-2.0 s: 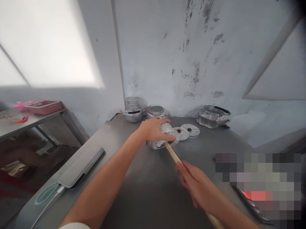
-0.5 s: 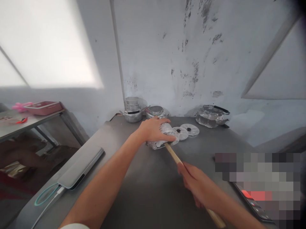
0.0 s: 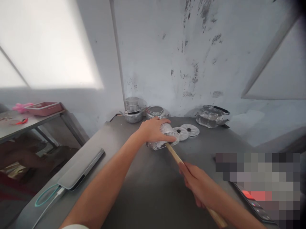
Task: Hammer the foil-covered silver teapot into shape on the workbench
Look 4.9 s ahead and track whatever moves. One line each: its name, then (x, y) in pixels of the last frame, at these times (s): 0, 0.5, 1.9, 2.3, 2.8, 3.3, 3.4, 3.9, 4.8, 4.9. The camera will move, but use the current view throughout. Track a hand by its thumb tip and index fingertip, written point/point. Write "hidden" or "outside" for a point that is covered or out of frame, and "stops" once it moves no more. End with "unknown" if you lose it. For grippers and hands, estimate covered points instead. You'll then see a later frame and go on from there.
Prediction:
right hand: (181, 163)/(181, 177) (179, 164)/(179, 179) (177, 164)/(179, 176) (178, 164)/(171, 156) (179, 164)/(172, 153) (180, 162)/(175, 152) (180, 163)/(175, 153) (180, 163)/(175, 153) (179, 167)/(172, 155) (179, 167)/(171, 154)

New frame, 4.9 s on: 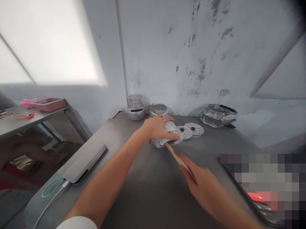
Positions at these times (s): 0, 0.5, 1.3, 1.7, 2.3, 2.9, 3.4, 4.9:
wooden-handled hammer: (187, 169) (187, 170) (186, 171) (187, 170) (188, 168) (189, 169) (189, 169) (185, 177)
right hand: (183, 166)/(175, 153) (182, 166)/(174, 153) (182, 166)/(175, 154) (182, 166)/(175, 154) (184, 163)/(177, 152) (185, 164)/(178, 151) (184, 163)/(178, 151) (176, 163)/(178, 177)

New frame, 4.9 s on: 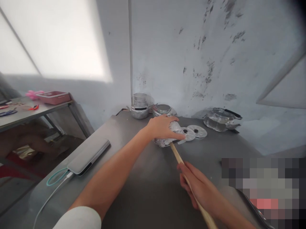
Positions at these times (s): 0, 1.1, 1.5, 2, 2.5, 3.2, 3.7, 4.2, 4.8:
right hand: (179, 163)/(180, 176) (180, 164)/(180, 176) (181, 164)/(179, 176) (182, 162)/(180, 174) (183, 162)/(181, 173) (184, 163)/(180, 172) (183, 162)/(180, 173) (183, 162)/(179, 171) (185, 162)/(181, 172)

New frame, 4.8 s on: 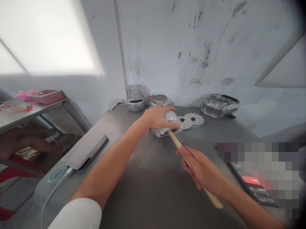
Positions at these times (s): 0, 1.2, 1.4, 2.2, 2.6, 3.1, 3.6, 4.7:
foil-covered silver teapot: (163, 124) (164, 124) (164, 124) (163, 123) (163, 123) (160, 123) (155, 126) (146, 143)
wooden-handled hammer: (189, 161) (188, 162) (190, 161) (189, 159) (188, 161) (185, 155) (188, 149) (189, 167)
left hand: (180, 126)/(175, 110) (181, 127)/(176, 110) (181, 127)/(176, 110) (181, 127)/(175, 109) (180, 126)/(175, 109) (175, 123)/(171, 109) (169, 122)/(164, 112) (171, 138)/(157, 134)
right hand: (182, 149)/(178, 158) (182, 151)/(179, 162) (181, 151)/(180, 162) (180, 149)/(178, 157) (179, 150)/(177, 159) (181, 153)/(181, 158) (186, 150)/(185, 151) (197, 173)/(168, 158)

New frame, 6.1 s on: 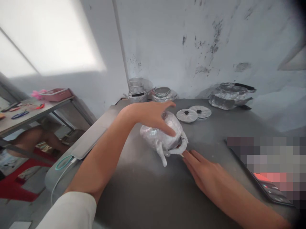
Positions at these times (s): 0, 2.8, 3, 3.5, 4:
foil-covered silver teapot: (163, 134) (160, 126) (160, 129) (160, 123) (160, 123)
wooden-handled hammer: (185, 157) (189, 161) (192, 163) (188, 159) (187, 158)
left hand: (171, 132)/(175, 107) (178, 125)/(184, 117) (173, 138)/(186, 120) (172, 132)/(181, 113) (175, 130)/(181, 112)
right hand: (192, 163)/(177, 153) (188, 165)/(180, 147) stops

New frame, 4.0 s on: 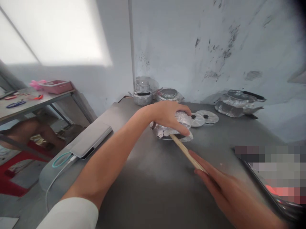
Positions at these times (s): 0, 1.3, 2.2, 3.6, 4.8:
wooden-handled hammer: (197, 165) (205, 162) (206, 164) (209, 166) hidden
left hand: (189, 135)/(193, 116) (192, 135)/(193, 114) (194, 135)/(192, 115) stops
right hand: (199, 172)/(189, 152) (214, 174)/(204, 155) (217, 177)/(208, 157) (216, 178)/(208, 160) unknown

